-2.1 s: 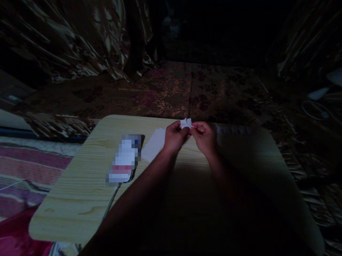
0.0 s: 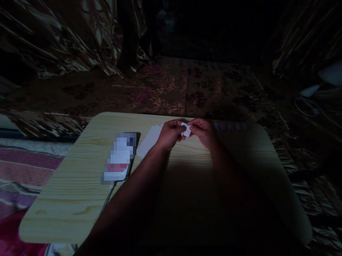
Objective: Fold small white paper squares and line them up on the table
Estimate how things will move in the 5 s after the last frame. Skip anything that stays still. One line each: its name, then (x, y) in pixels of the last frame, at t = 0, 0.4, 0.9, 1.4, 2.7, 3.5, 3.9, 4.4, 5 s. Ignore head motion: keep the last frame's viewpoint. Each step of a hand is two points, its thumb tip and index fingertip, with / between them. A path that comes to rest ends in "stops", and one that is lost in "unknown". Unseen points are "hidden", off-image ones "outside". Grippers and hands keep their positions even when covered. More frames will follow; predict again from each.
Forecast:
small folded white paper: (186, 129) (186, 135) (188, 137) (188, 138) (189, 137) (189, 136) (190, 134) (188, 130) (187, 129)
left hand: (188, 128)/(185, 129) (189, 131)/(185, 133) (189, 134)/(188, 135) (191, 135)/(188, 135) (191, 132)/(187, 134) (194, 132)/(190, 133) (193, 132)/(190, 133) (192, 129)/(187, 130) (192, 129)/(188, 129)

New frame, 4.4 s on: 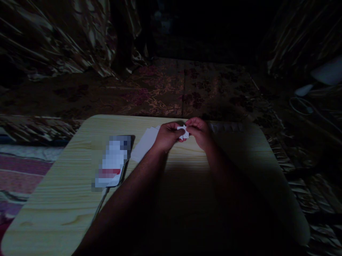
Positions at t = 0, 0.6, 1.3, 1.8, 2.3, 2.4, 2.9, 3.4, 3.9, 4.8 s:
small folded white paper: (184, 132) (183, 131) (180, 129) (180, 129) (180, 129) (180, 129) (180, 131) (182, 129) (181, 126) (182, 124)
left hand: (188, 131)/(183, 132) (188, 131)/(183, 131) (184, 128)/(181, 128) (184, 129)/(181, 127) (183, 129)/(180, 126) (183, 129)/(180, 126) (184, 128)/(179, 128) (181, 122)/(181, 126) (187, 132)/(184, 129) (185, 129)/(180, 122)
right hand: (186, 128)/(187, 124) (185, 127)/(189, 125) (184, 127)/(186, 127) (184, 128)/(186, 129) (183, 130)/(185, 130) (183, 130)/(185, 131) (183, 131)/(184, 132) (185, 128)/(187, 129) (185, 125)/(187, 125) (185, 130)/(189, 130)

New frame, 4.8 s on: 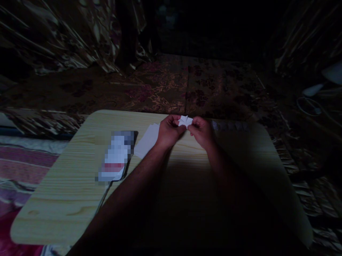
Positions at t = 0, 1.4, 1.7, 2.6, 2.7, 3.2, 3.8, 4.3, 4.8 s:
right hand: (188, 127)/(192, 128) (189, 128)/(191, 129) (189, 127)/(191, 129) (186, 123)/(189, 128) (187, 123)/(189, 127) (188, 122)/(191, 124) (185, 125)/(186, 124) (187, 123)/(188, 124) (187, 124)/(188, 119)

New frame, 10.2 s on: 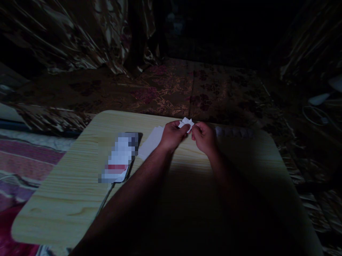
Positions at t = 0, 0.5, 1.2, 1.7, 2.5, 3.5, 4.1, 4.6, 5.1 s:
left hand: (191, 125)/(188, 130) (192, 129)/(189, 130) (192, 128)/(189, 131) (192, 128)/(189, 130) (192, 128)/(190, 130) (192, 126)/(188, 130) (193, 129)/(190, 129) (193, 127)/(189, 128) (190, 126)/(187, 120)

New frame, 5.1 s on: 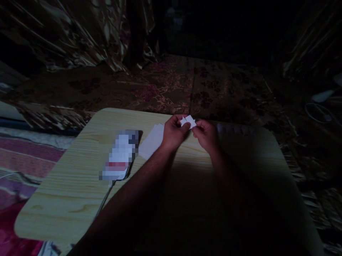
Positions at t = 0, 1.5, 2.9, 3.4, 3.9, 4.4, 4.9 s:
left hand: (191, 124)/(187, 117) (190, 122)/(185, 118) (192, 124)/(187, 121) (191, 122)/(186, 120) (186, 115)/(185, 119) (191, 120)/(191, 120) (191, 122)/(188, 117)
right hand: (193, 128)/(193, 130) (193, 128)/(193, 130) (192, 127)/(193, 129) (193, 127)/(194, 129) (195, 123)/(196, 126) (194, 123)/(194, 124) (198, 120)/(197, 118)

